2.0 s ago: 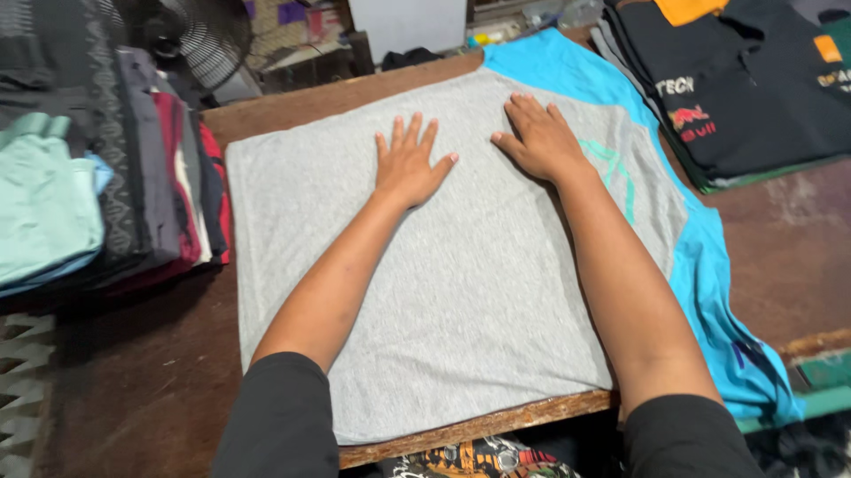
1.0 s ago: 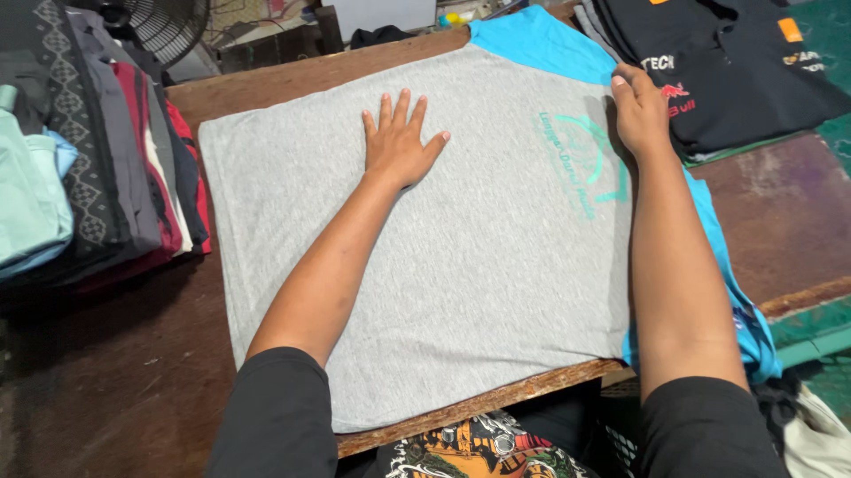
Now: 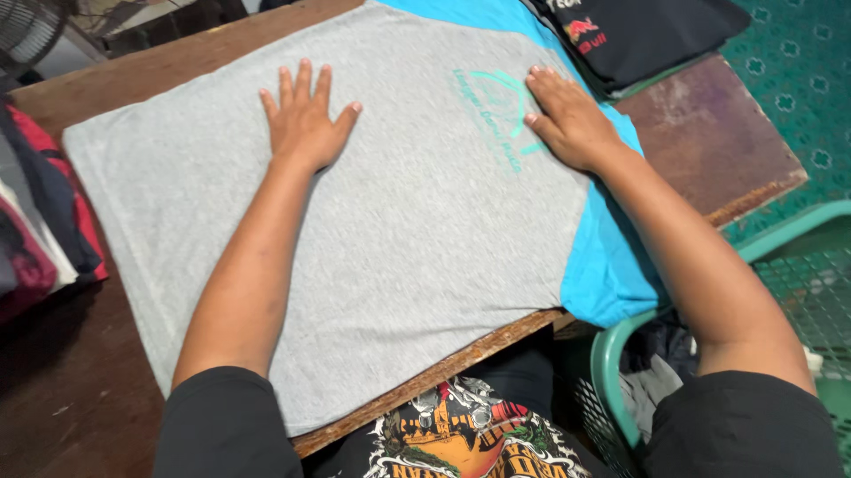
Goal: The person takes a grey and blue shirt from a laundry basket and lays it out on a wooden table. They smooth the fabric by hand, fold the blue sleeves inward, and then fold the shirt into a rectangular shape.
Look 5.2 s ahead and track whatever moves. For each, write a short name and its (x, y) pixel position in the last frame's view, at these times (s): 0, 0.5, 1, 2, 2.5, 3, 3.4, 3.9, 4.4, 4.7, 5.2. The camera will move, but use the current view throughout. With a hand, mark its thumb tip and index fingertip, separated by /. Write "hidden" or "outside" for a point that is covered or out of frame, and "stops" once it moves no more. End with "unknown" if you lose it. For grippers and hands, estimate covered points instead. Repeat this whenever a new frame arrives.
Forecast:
grey shirt with blue sleeves: (394, 193) (424, 197) (435, 191) (397, 233) (390, 207) (402, 211) (349, 181) (342, 183) (338, 191) (335, 188) (342, 191)
left hand: (357, 108)/(324, 67) (437, 137)/(424, 89) (469, 273)/(467, 237) (227, 474)/(221, 459) (243, 471)/(241, 451) (156, 383)/(154, 376) (138, 294)/(122, 287) (145, 307)/(121, 298) (153, 291)/(124, 289) (157, 292)/(119, 290) (176, 290)/(131, 286)
right hand: (529, 119)/(531, 77) (620, 198)/(629, 147) (666, 242)/(679, 209) (609, 250)/(656, 235) (686, 257)/(684, 246) (697, 190)/(677, 174) (613, 83)/(608, 71) (608, 96)/(618, 102) (569, 90)/(582, 83) (544, 135)/(596, 132) (655, 91)/(647, 105)

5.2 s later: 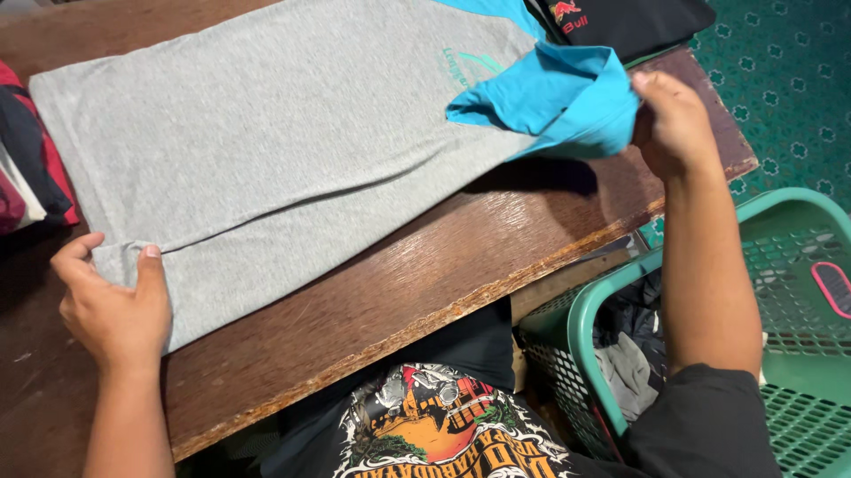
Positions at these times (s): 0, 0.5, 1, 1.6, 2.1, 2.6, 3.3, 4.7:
grey shirt with blue sleeves: (339, 153) (338, 150) (333, 141) (325, 142) (332, 135) (330, 125) (344, 129) (329, 136)
left hand: (148, 258)/(97, 251) (137, 260)/(81, 252) (133, 260)/(86, 252) (119, 259)/(70, 256) (108, 261)/(74, 256) (226, 268)/(214, 259) (263, 264)/(243, 235) (391, 246)/(386, 170)
right hand: (646, 75)/(638, 88) (558, 9)/outside (548, 86)/(573, 92) (410, 152)/(413, 137) (413, 129)/(426, 126) (400, 147)/(415, 139) (401, 135)/(418, 130) (517, 174)/(518, 121)

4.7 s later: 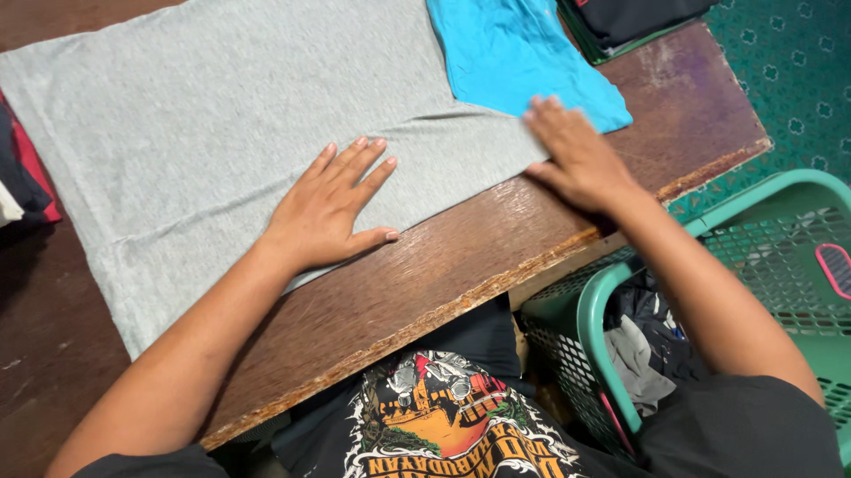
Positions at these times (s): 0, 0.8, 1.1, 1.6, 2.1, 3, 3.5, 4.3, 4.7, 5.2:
grey shirt with blue sleeves: (332, 122) (335, 127) (337, 129) (344, 110) (323, 109) (307, 121) (315, 131) (320, 132) (315, 123) (315, 123)
left hand: (399, 239)/(393, 159) (394, 238)/(387, 160) (392, 240)/(387, 163) (293, 267)/(284, 197) (122, 269)/(100, 221) (85, 247)/(75, 253) (193, 284)/(172, 255) (217, 283)/(183, 229) (234, 302)/(190, 232) (239, 310)/(185, 227)
right hand: (529, 163)/(531, 107) (457, 79)/(453, 47) (466, 70)/(461, 44) (471, 70)/(465, 43) (471, 72)/(464, 45) (381, 181)/(363, 143) (383, 181)/(363, 138) (357, 202)/(336, 149) (241, 293)/(197, 227) (240, 299)/(193, 221)

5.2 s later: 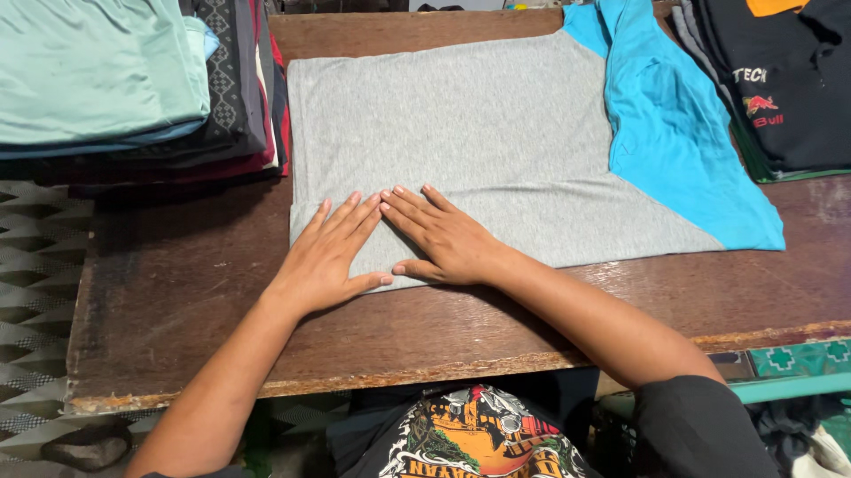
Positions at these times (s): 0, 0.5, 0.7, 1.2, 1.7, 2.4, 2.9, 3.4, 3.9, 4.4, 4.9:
grey shirt with blue sleeves: (516, 154) (516, 154) (516, 154) (516, 154) (538, 149) (525, 147) (515, 141) (522, 132) (514, 135) (539, 137) (566, 157)
left hand: (390, 282)/(378, 204) (392, 290)/(378, 200) (393, 287)/(379, 200) (396, 283)/(383, 197) (400, 275)/(389, 195) (707, 150)/(734, 133) (692, 134)/(702, 126) (677, 140)/(679, 114) (611, 60)/(617, 35) (561, 16)/(556, 10) (515, 144)/(509, 119)
right hand: (396, 273)/(386, 202) (396, 283)/(386, 199) (399, 283)/(391, 198) (519, 253)/(526, 181) (662, 203)/(682, 155) (758, 177)/(770, 171) (823, 177)/(816, 163) (749, 180)/(758, 179) (749, 184)/(755, 181) (760, 190)/(761, 182) (765, 189)/(759, 183)

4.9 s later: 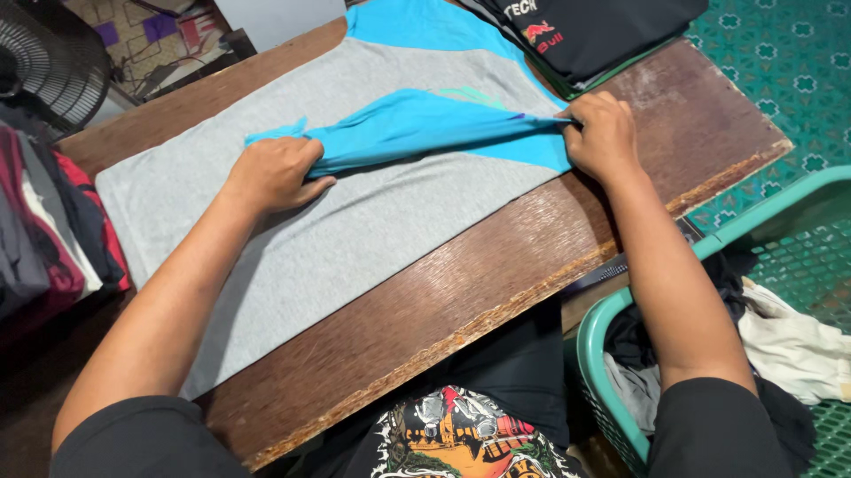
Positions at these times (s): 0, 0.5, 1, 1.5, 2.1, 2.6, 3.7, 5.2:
grey shirt with blue sleeves: (366, 179) (361, 182) (348, 180) (334, 196) (331, 196) (352, 195) (345, 192) (349, 189)
left hand: (328, 182)/(308, 162) (259, 204)/(252, 191) (221, 295)/(240, 282) (221, 324)/(234, 317) (232, 342)/(244, 338) (233, 275)/(227, 265) (235, 282)/(220, 277) (325, 303)/(321, 248)
right hand: (570, 127)/(562, 123) (565, 134)/(559, 129) (562, 153)/(560, 150) (572, 163)/(569, 165) (576, 160)/(571, 167) (477, 186)/(472, 178) (359, 245)/(352, 226) (412, 251)/(396, 188)

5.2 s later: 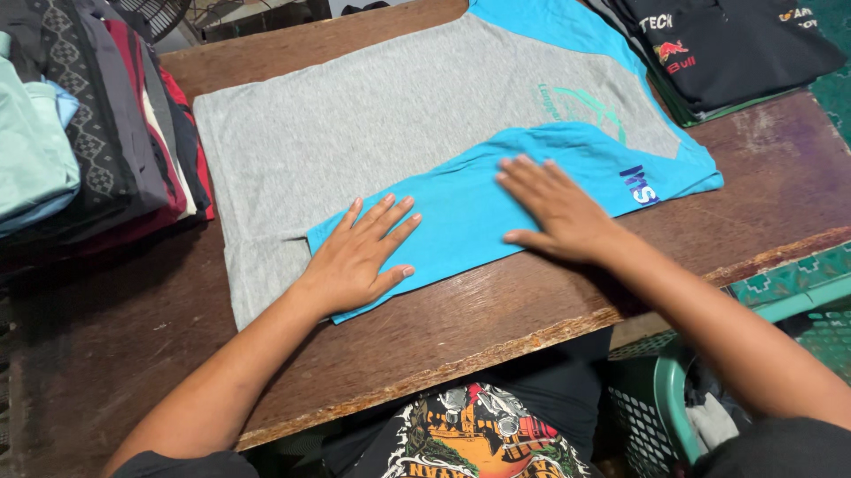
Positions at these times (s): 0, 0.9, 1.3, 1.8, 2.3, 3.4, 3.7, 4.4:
left hand: (412, 271)/(416, 216) (522, 142)/(493, 139) (541, 125)/(519, 123) (526, 116)/(526, 107) (523, 120)/(522, 111) (524, 135)/(504, 122) (537, 144)/(537, 131) (544, 204)/(560, 146)
right hand: (505, 238)/(501, 171) (607, 196)/(623, 140) stops

